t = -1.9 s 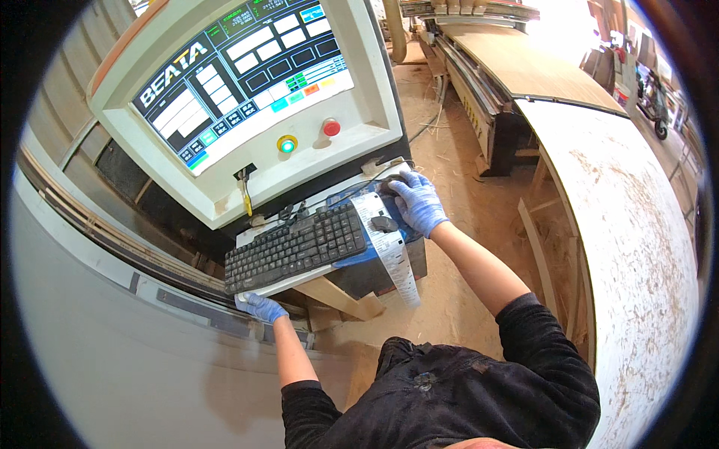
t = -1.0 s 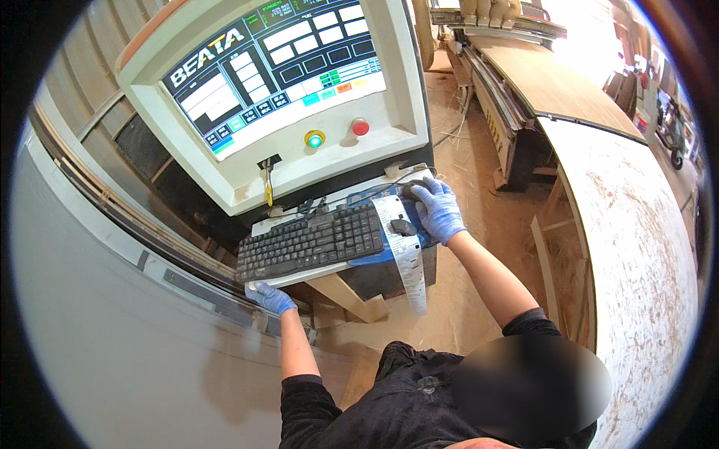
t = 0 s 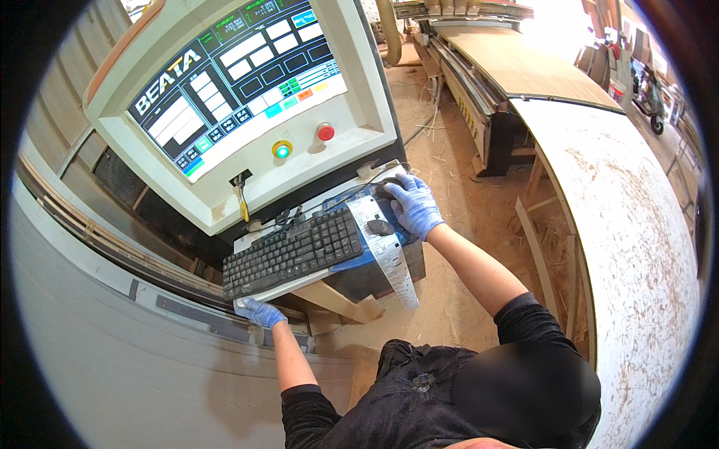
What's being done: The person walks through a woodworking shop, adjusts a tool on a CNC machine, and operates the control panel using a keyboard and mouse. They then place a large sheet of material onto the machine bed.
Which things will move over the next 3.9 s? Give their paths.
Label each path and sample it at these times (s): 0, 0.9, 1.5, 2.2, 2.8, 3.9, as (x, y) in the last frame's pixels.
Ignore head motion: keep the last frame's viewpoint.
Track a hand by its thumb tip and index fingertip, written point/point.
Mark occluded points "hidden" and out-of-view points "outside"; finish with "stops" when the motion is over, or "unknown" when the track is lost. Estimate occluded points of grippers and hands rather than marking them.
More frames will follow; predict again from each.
left hand: (240, 298)/(235, 296) (248, 300)/(246, 297) (395, 321)/(389, 320) (463, 231)/(457, 234) (415, 143)/(413, 145) (393, 88)/(392, 90)
right hand: (398, 202)/(389, 188) (403, 205)/(395, 189) (445, 197)/(446, 178) (479, 181)/(476, 176) (488, 117)/(490, 113) (462, 60)/(464, 57)

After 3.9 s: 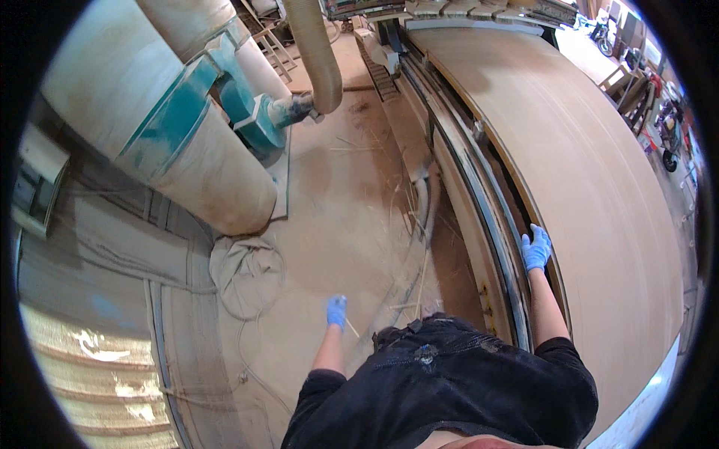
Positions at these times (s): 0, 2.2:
left hand: (344, 298)/(342, 298) (405, 18)/(397, 18)

